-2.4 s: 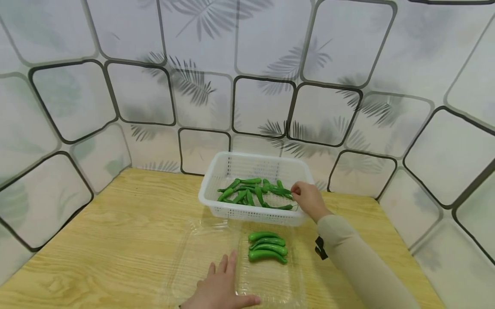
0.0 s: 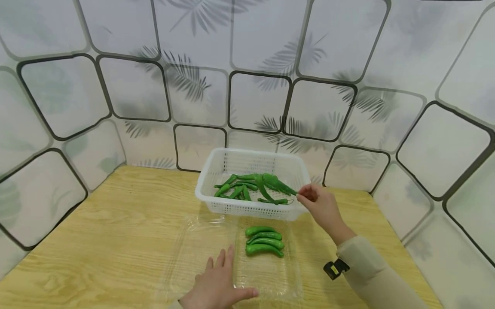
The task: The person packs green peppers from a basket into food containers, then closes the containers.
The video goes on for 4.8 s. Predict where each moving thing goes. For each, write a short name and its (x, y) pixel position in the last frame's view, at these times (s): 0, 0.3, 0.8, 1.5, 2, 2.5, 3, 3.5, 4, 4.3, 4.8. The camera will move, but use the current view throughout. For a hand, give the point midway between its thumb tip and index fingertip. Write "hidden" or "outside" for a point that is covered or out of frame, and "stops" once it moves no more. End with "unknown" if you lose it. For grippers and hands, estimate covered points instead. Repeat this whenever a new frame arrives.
pair of green peppers: (271, 186) (270, 193) (269, 210) (269, 230) (266, 242) (263, 253) (263, 255) (264, 258) (262, 258) (260, 259) (262, 263)
right hand: (298, 196) (299, 204) (299, 217) (298, 233) (296, 242) (292, 250) (291, 251) (288, 253) (287, 255) (284, 257) (283, 236)

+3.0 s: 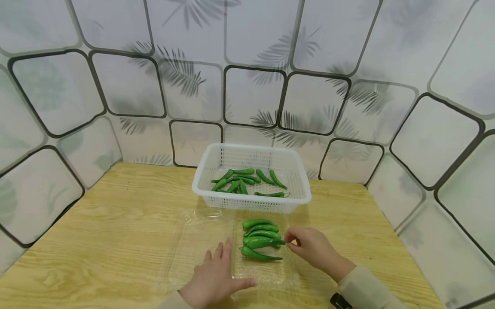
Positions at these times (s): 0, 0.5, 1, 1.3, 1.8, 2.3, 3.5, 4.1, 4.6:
pair of dark green peppers: (271, 195) (271, 195) (271, 195) (271, 195) (271, 195) (271, 195) hidden (274, 186) (276, 177)
right hand: (287, 243) (285, 245) (283, 246) (280, 249) (279, 229) (282, 193) (265, 193) (275, 184) (281, 179)

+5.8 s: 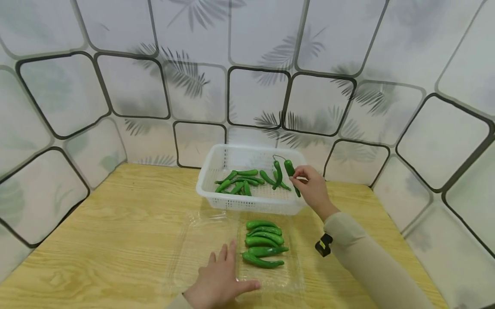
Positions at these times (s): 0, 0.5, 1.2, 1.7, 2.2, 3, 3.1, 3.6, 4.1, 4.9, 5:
pair of dark green peppers: (285, 173) (285, 177) (283, 185) (283, 189) (284, 196) (292, 207) (293, 208) (291, 213) (286, 223) (280, 255) (277, 256)
right hand: (292, 179) (293, 182) (291, 190) (291, 195) (292, 201) (302, 211) (302, 212) (300, 217) (295, 225) (290, 249) (287, 252)

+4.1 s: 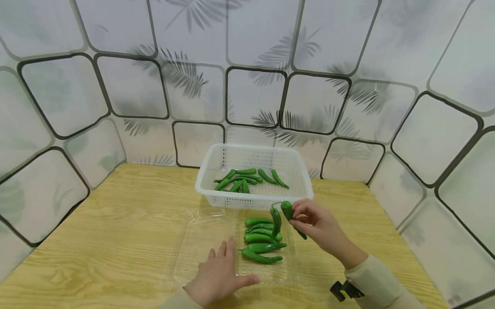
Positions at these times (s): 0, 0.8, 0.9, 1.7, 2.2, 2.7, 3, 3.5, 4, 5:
pair of dark green peppers: (283, 218) (278, 249) (275, 251) (259, 259) (257, 266) (263, 268) (260, 266) (259, 262) (266, 265) (266, 265)
right hand: (292, 220) (287, 244) (285, 246) (266, 261) (262, 268) (266, 264) (265, 268) (264, 261) (264, 250) (277, 163)

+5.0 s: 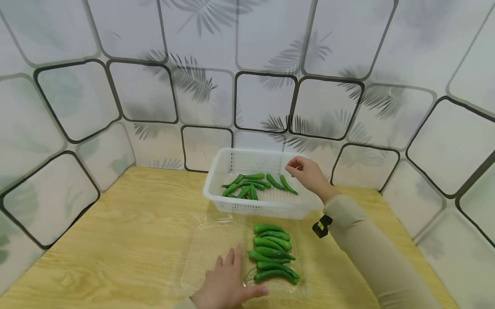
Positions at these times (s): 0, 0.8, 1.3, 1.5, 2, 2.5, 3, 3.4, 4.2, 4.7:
single green pepper: (287, 185) (287, 185) (287, 185) (287, 185) (289, 187) (287, 185) (286, 173) (286, 170) (287, 165) (290, 167)
right hand: (286, 169) (283, 152) (283, 154) (281, 160) (280, 183) (280, 184) (284, 176) (286, 172) (287, 167) (289, 168)

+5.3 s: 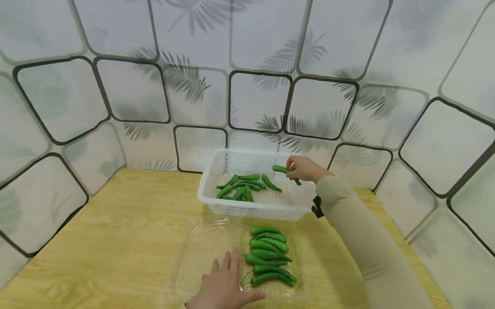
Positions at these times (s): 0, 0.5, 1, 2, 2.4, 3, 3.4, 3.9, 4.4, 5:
single green pepper: (288, 173) (288, 179) (289, 187) (288, 198) (288, 202) (288, 209) (285, 221) (281, 234) (277, 247) (270, 262)
right hand: (286, 173) (286, 181) (288, 188) (287, 200) (288, 203) (288, 210) (284, 221) (279, 234) (274, 246) (270, 261)

